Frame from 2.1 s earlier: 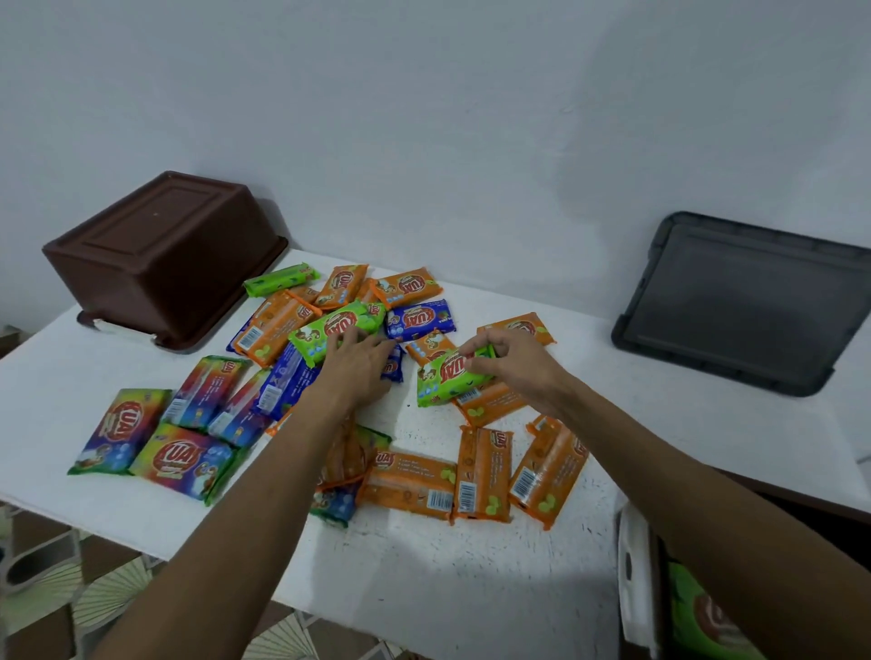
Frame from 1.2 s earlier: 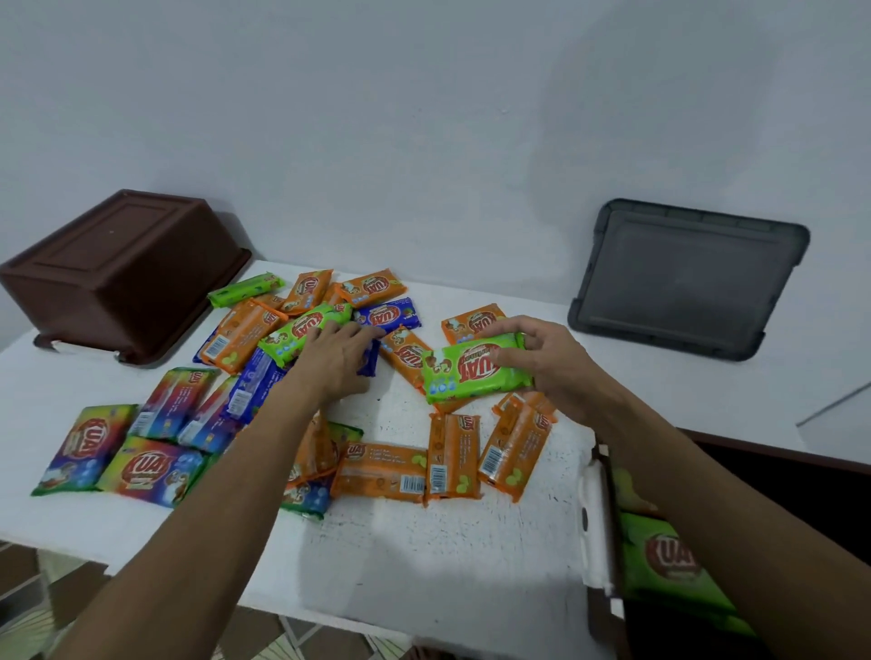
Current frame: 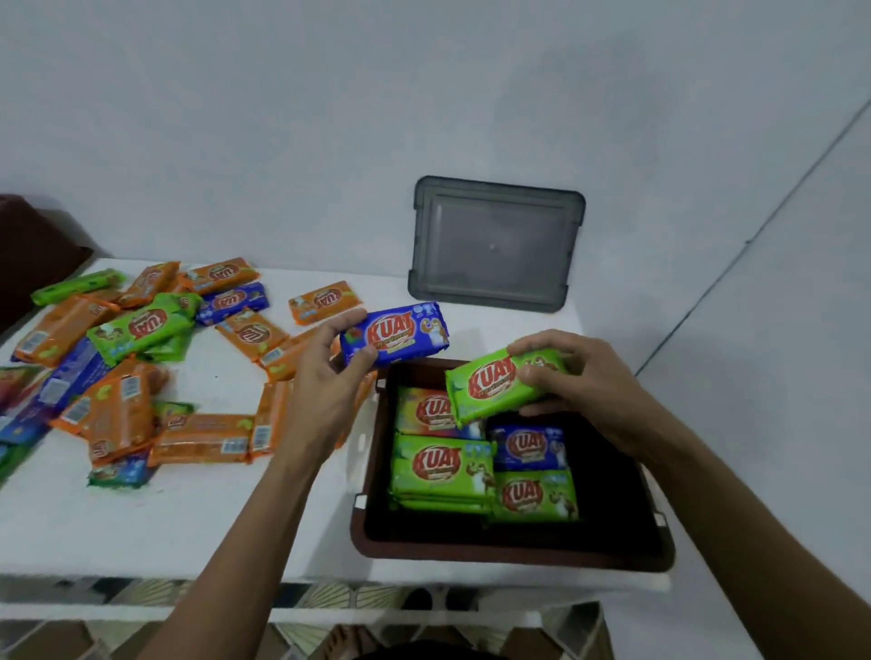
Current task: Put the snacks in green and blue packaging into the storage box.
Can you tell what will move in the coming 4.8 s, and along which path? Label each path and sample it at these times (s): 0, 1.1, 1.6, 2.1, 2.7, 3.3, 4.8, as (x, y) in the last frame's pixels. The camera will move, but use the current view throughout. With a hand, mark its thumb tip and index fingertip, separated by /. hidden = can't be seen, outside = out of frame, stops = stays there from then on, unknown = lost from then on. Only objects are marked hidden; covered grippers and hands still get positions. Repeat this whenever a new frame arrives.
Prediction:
green snack packet: (504, 382) (540, 494) stops
blue snack packet: (395, 333) (421, 362) (484, 373) (542, 428) (528, 440) stops
left hand: (368, 340)/(361, 311) (401, 368)/(394, 334) (462, 381)/(461, 342) (417, 372)/(420, 355) (412, 373)/(418, 359) (365, 379)/(377, 368) (150, 391)/(149, 378)
right hand: (518, 372)/(511, 358) (554, 471)/(546, 441) (519, 370)/(511, 348) (562, 408)/(555, 393) (558, 425)/(550, 409) (470, 336)/(458, 334) (238, 312)/(251, 284)

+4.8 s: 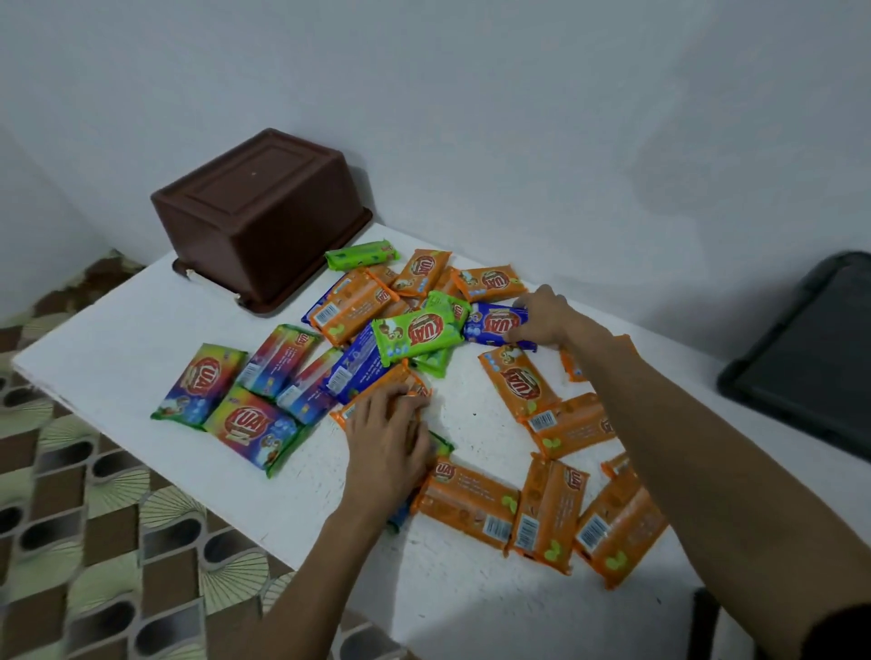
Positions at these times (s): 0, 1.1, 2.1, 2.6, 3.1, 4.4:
blue snack packet: (498, 324) (554, 360) (865, 591) outside outside hidden
green snack packet: (416, 331) (429, 326) (705, 426) outside outside outside
left hand: (422, 421)/(421, 402) (430, 348)/(429, 296) (687, 398)/(657, 380) outside outside outside
right hand: (503, 338)/(518, 305) (554, 339)/(568, 301) outside outside outside outside

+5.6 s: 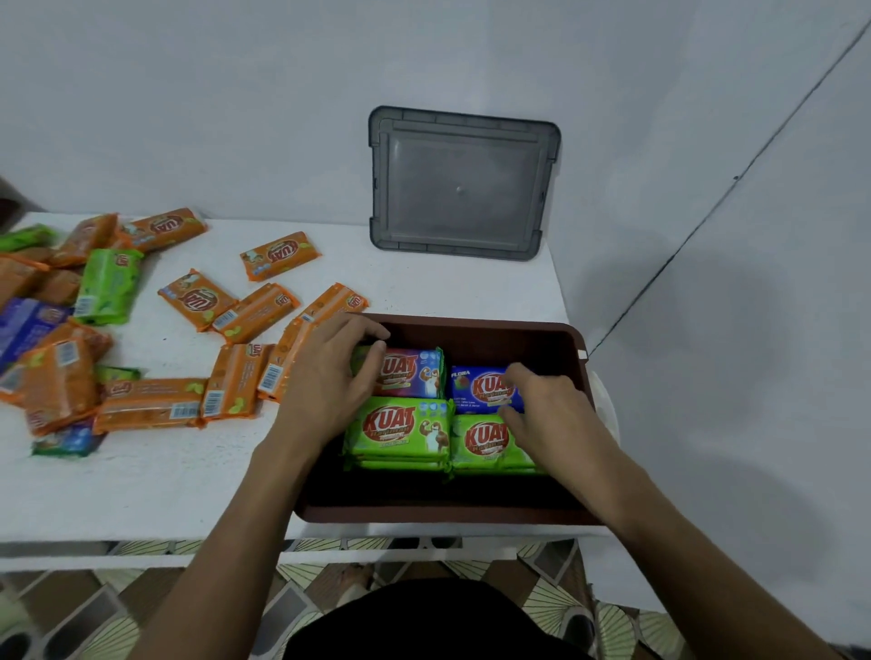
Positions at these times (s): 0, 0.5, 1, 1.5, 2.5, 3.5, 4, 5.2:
green snack packet: (493, 442) (470, 445) (470, 445) (470, 445) (470, 445) (470, 445) (470, 445) hidden
green snack packet: (109, 284) (109, 284) (109, 284) (96, 282) (108, 254) (200, 259) (409, 303) (495, 434)
blue snack packet: (24, 331) (24, 331) (24, 331) (24, 331) (17, 328) (92, 286) (290, 290) (387, 317)
left hand: (380, 342)/(382, 336) (273, 343)/(285, 339) (83, 359)/(90, 346) (65, 368)/(48, 359) (14, 346)/outside (68, 294)/(60, 285) (306, 293)/(290, 262) (413, 332)/(368, 275)
right hand: (497, 402)/(503, 373) (382, 331)/(382, 325) (174, 293)/(177, 292) (105, 297)/(75, 274) (120, 281)/(99, 257) (207, 248)/(189, 228) (425, 293)/(416, 266) (514, 425)/(496, 394)

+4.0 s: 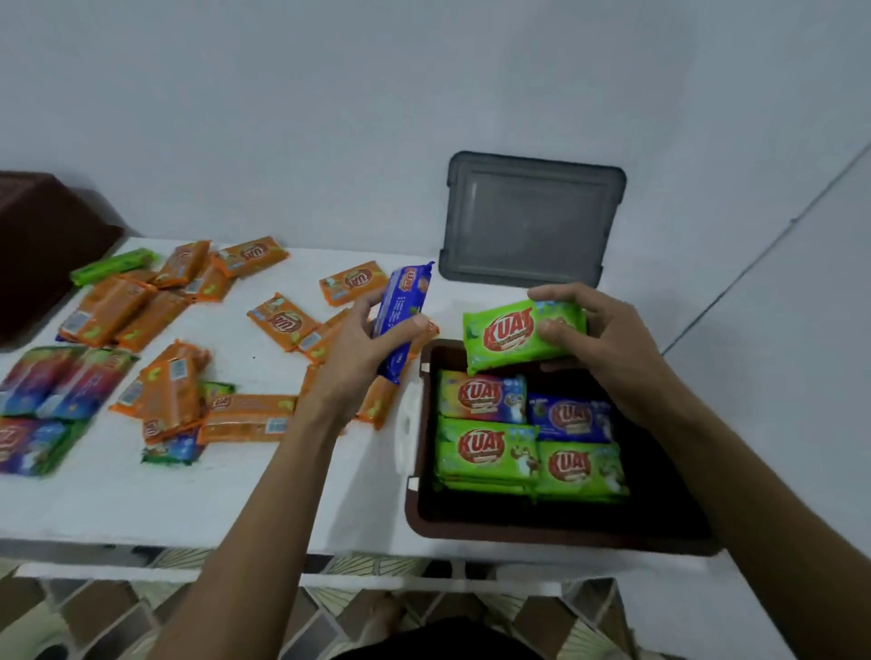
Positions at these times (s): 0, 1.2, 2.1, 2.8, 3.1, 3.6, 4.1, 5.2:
green snack packet: (524, 333) (579, 461) stops
blue snack packet: (401, 317) (492, 346) (586, 378) (571, 408) stops
left hand: (428, 321)/(403, 291) (528, 361)/(477, 306) (553, 390)/(519, 340) (463, 360)/(455, 338) (455, 361)/(451, 339) (446, 356)/(449, 341) (252, 380)/(256, 368) (81, 432)/(67, 417)
right hand: (538, 325)/(530, 300) (603, 455)/(582, 423) (621, 370)/(616, 357) (598, 397)/(595, 380) (604, 398)/(600, 388) (563, 353)/(554, 350) (341, 324)/(333, 321) (134, 371)/(127, 347)

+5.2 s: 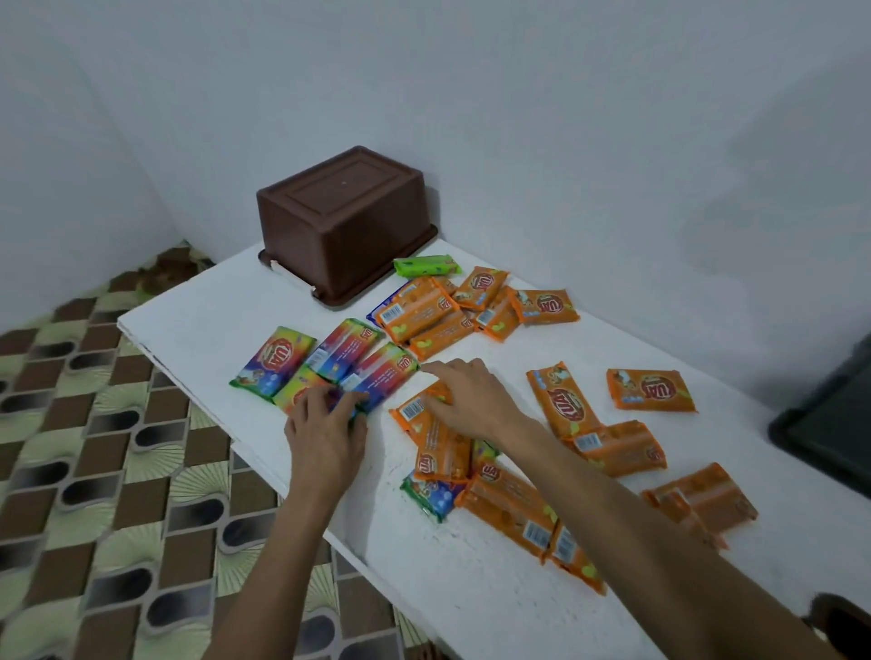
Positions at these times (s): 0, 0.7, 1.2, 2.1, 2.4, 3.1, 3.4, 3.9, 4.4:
green snack packet: (426, 265) (417, 266) (417, 260) (439, 251) (449, 249) (483, 269) (566, 322) outside outside
blue snack packet: (386, 305) (386, 305) (386, 305) (395, 297) (396, 298) (384, 283) (467, 338) (683, 461) outside
left hand: (360, 422)/(355, 402) (358, 414)/(359, 386) (366, 386)/(356, 368) (397, 309)/(375, 303) (400, 311)/(381, 307) (379, 297)/(371, 290) (452, 353)/(460, 323) (716, 481)/(688, 466) (868, 564)/outside
right hand: (424, 393)/(422, 361) (417, 269)/(411, 250) (403, 275)/(409, 267) (446, 264)/(427, 258) (456, 260)/(437, 251) (498, 276)/(490, 248) (583, 338)/(585, 303) outside outside

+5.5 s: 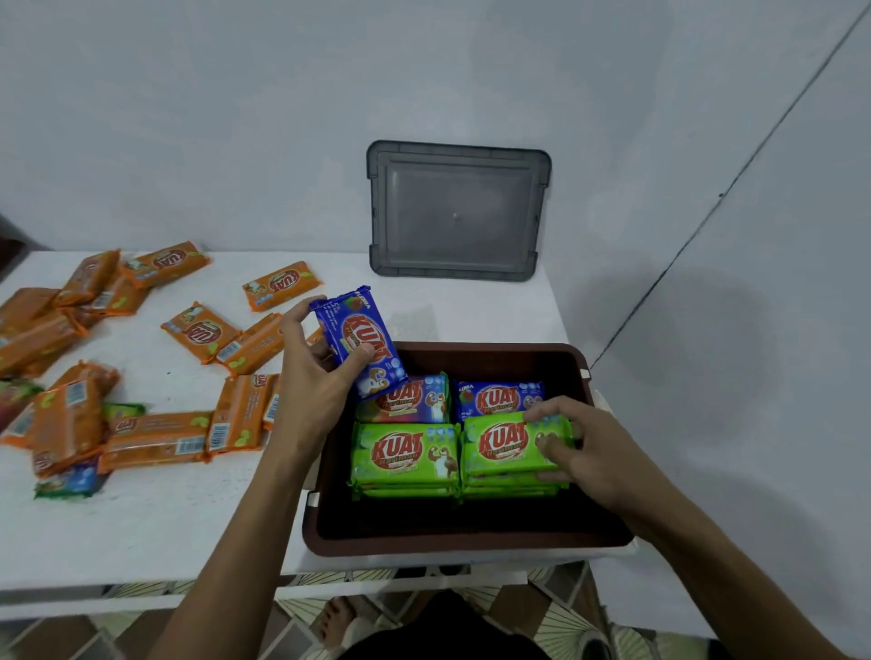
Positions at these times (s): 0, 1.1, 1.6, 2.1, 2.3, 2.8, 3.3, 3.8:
blue snack packet: (361, 342) (434, 361) (506, 384) (497, 393) stops
left hand: (369, 340)/(323, 300) (402, 333)/(400, 316) (390, 349)/(391, 329) (394, 357)/(389, 345) stops
right hand: (536, 437)/(521, 425) (473, 367)/(473, 335) (543, 371)/(535, 349) (530, 381)/(526, 362) (496, 401)/(511, 371) (494, 426)/(506, 388) (504, 471)/(489, 428) (511, 468)/(490, 435)

